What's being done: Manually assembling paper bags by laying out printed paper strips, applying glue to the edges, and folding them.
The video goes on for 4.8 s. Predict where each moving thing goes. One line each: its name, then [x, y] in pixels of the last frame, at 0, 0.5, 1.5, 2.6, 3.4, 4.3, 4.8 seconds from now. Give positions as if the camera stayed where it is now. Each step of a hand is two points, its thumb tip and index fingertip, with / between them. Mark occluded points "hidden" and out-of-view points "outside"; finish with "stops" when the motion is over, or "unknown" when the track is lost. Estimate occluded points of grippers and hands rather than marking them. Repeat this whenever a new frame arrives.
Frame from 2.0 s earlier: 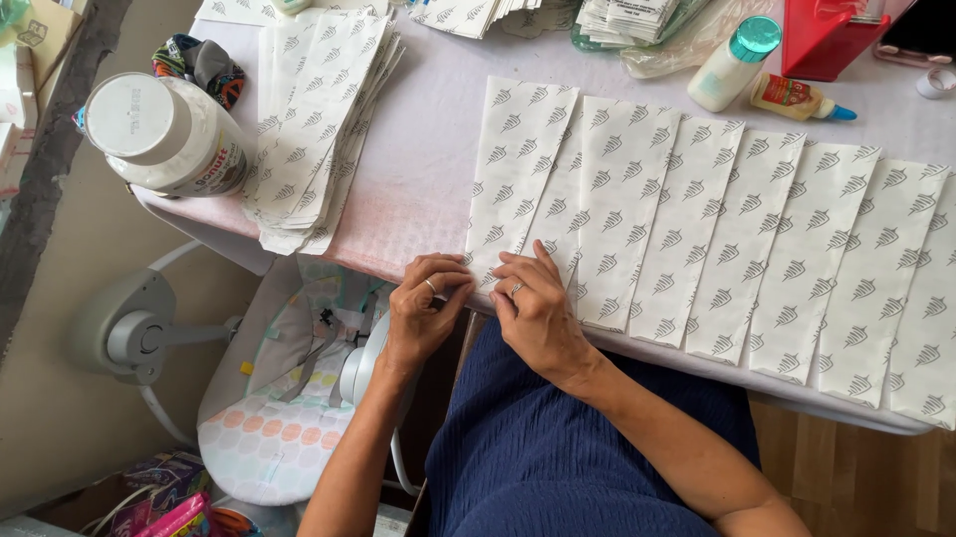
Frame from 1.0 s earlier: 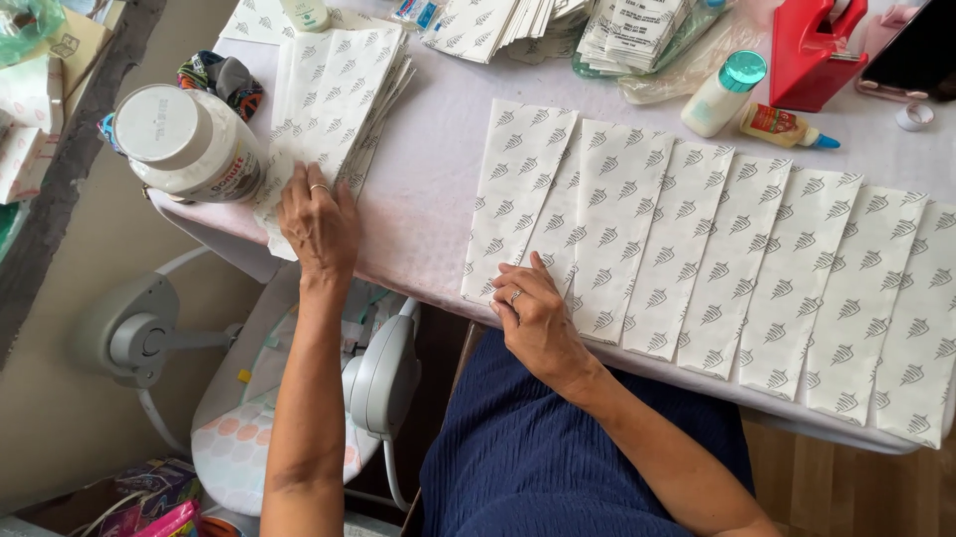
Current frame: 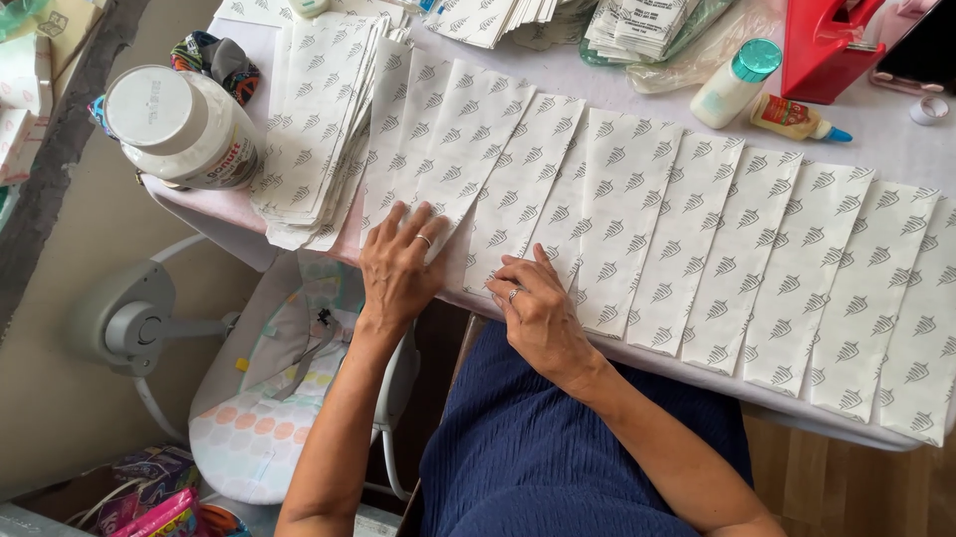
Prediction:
printed white paper strip: [475, 149] [474, 155] [458, 183] [501, 173] [466, 187] [481, 180] [481, 180]
printed white paper strip: [426, 146] [425, 149] [430, 139] [209, 167] [373, 160] [421, 171] [425, 168]
small bunch of printed paper strips: [391, 137] [389, 142] [410, 133] [145, 158] [311, 145] [317, 122] [317, 123]
left hand: [441, 235]/[444, 221] [439, 256]/[447, 235] [434, 203]/[398, 189] [198, 181]/[204, 187] [333, 169]/[337, 180] [303, 122]/[252, 72] [405, 240]/[410, 206]
right hand: [494, 294]/[490, 285] [493, 293]/[488, 283] [496, 297]/[486, 285] [513, 180]/[525, 173] [477, 184]/[490, 171] [408, 194]/[447, 149] [440, 278]/[444, 249]

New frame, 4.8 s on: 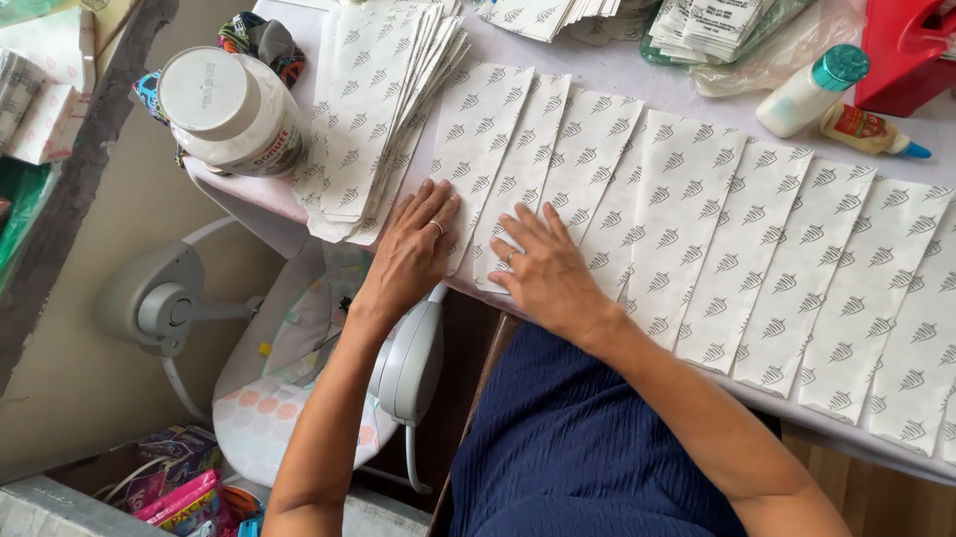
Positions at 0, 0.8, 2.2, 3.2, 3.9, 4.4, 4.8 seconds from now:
left hand: [452, 234]/[459, 200] [486, 288]/[490, 273] [475, 264]/[481, 260] [428, 259]/[432, 251] [436, 242]/[439, 237] [432, 246]/[447, 240] [613, 223]/[635, 234]
right hand: [486, 275]/[491, 246] [515, 297]/[522, 274] [500, 278]/[504, 276] [439, 265]/[446, 261] [450, 259]/[451, 259] [688, 159]/[692, 141] [867, 135]/[882, 121]

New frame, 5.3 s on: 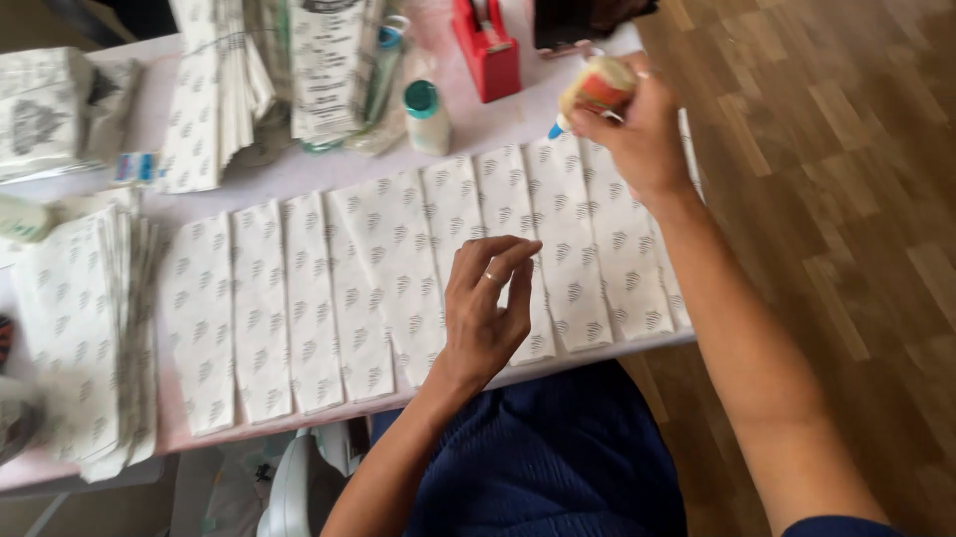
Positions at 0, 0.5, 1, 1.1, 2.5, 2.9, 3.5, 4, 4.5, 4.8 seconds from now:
glue bottle with blue nozzle: [593, 92] [833, 304] [778, 321] [771, 322] [771, 325] [800, 324] [812, 334] [796, 327] [810, 330] [736, 328]
left hand: [520, 257]/[537, 246] [701, 295]/[698, 298] [697, 331]/[696, 304] [700, 332]/[696, 305] [693, 338]/[696, 303] [691, 338]/[695, 303] [708, 324]/[699, 302] [673, 309]/[696, 297] [676, 303]/[701, 300] [643, 330]/[635, 323]
right hand: [570, 116]/[598, 82] [824, 306]/[880, 288] [768, 327]/[803, 313] [757, 329]/[793, 310] [757, 330]/[790, 320] [807, 325]/[830, 323] [814, 333]/[845, 333] [786, 325]/[824, 322] [813, 329]/[849, 328] [734, 331]/[764, 323]

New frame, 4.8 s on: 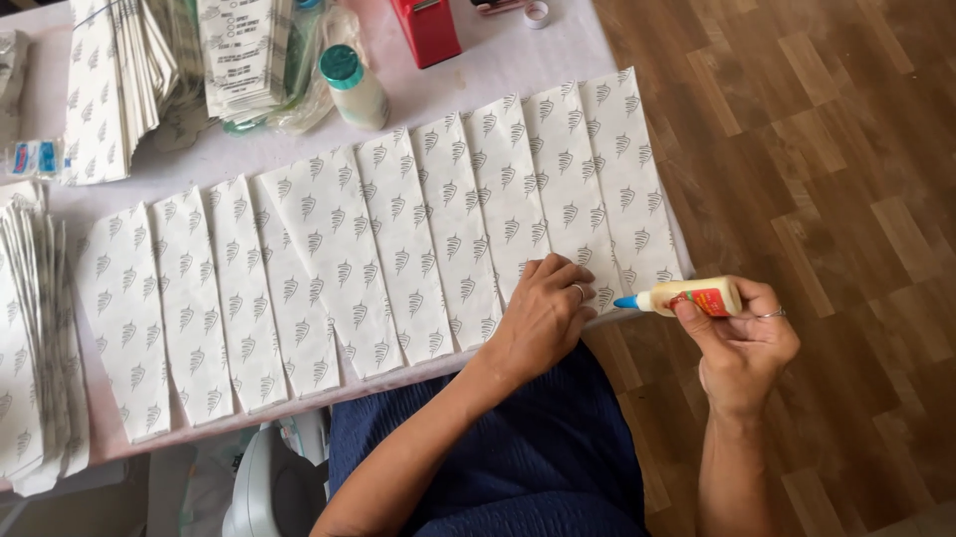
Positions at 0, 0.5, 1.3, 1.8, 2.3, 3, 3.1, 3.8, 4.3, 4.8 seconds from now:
glue bottle with blue nozzle: [687, 298] [649, 309] [706, 301] [731, 298] [716, 292] [704, 291] [698, 288] [632, 317] [701, 317] [659, 319]
left hand: [595, 305]/[588, 297] [596, 329]/[589, 295] [596, 306]/[594, 291] [369, 438]/[290, 467] [25, 426]/outside unknown
right hand: [684, 302]/[714, 292] [640, 315]/[670, 295] [700, 304]/[735, 293] [735, 297]/[763, 300] [716, 290]/[748, 290] [703, 288]/[738, 284] [701, 292]/[736, 287] [631, 323]/[664, 303] [702, 320]/[740, 306] [658, 324]/[694, 308]

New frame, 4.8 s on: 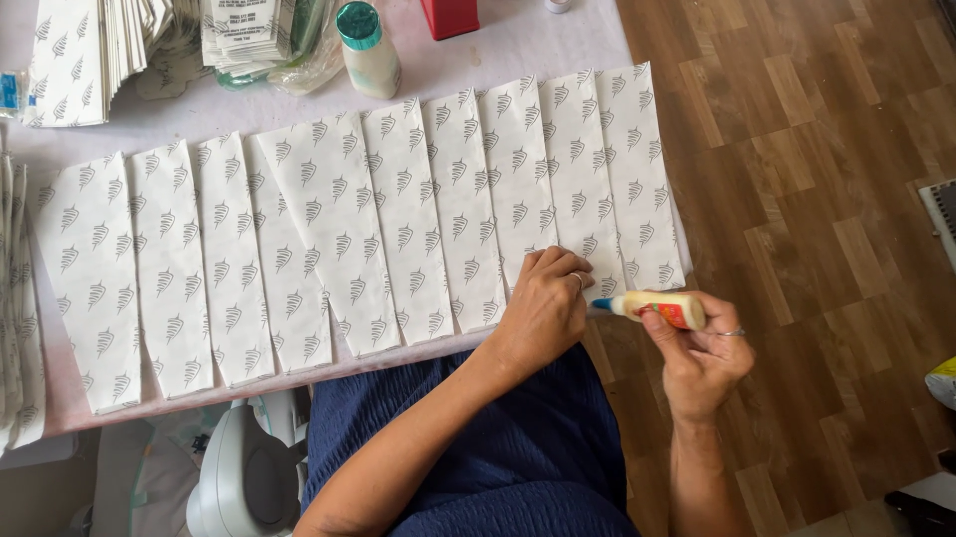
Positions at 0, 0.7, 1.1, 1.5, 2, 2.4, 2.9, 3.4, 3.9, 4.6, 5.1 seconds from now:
glue bottle with blue nozzle: [654, 309] [702, 308] [615, 306] [601, 307] [577, 311] [625, 305] [512, 321] [544, 313] [568, 309] [438, 328] [472, 322]
left hand: [576, 287]/[589, 289] [554, 275]/[564, 274] [535, 326]/[529, 296] [542, 322]/[531, 295] [523, 296]/[531, 296] [487, 295]/[493, 298] [478, 340]/[474, 310] [475, 321]/[474, 311] [440, 315]/[463, 315] [423, 357]/[415, 325] [415, 333]/[419, 326]
right hand: [653, 313]/[689, 300] [697, 306]/[730, 301] [608, 313]/[638, 295] [596, 315]/[621, 295] [575, 318]/[601, 299] [624, 311]/[656, 291] [505, 330]/[525, 309] [538, 321]/[560, 302] [567, 317]/[593, 296] [437, 337]/[449, 313] [469, 332]/[483, 309]

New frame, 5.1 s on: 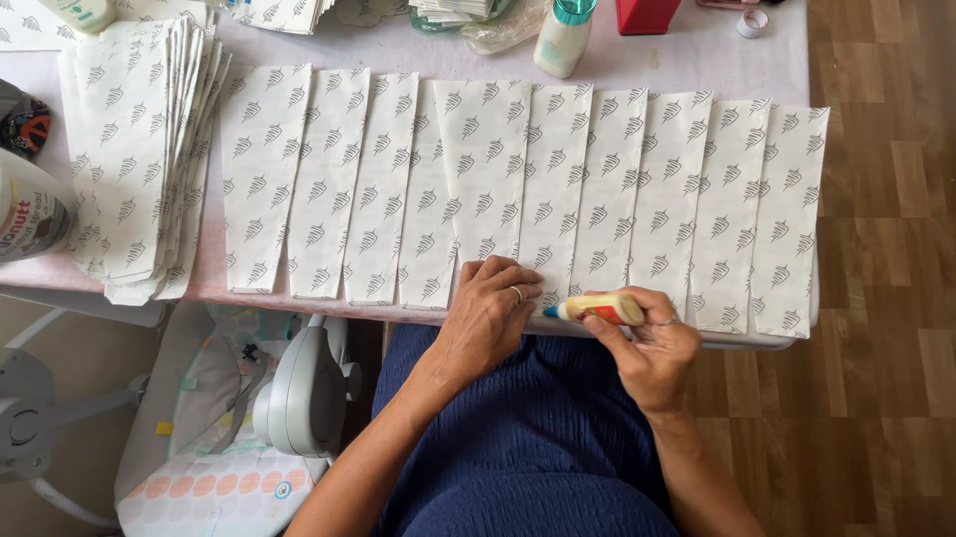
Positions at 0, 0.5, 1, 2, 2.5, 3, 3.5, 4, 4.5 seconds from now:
glue bottle with blue nozzle: [597, 309] [628, 312] [539, 302] [538, 305] [569, 293] [505, 286] [432, 289] [465, 293] [486, 290]
left hand: [534, 304]/[540, 298] [498, 287]/[523, 292] [478, 326]/[482, 296] [459, 294]/[483, 294] [447, 294]/[481, 287] [417, 296]/[418, 291] [414, 323]/[414, 293] [416, 310]/[417, 291] [390, 298]/[412, 294]
right hand: [591, 318]/[613, 300] [622, 319]/[648, 298] [531, 308]/[549, 289] [526, 312]/[544, 290] [573, 300]/[598, 277] [504, 295]/[523, 273] [431, 298]/[442, 278] [462, 302]/[474, 281] [480, 299]/[493, 279]

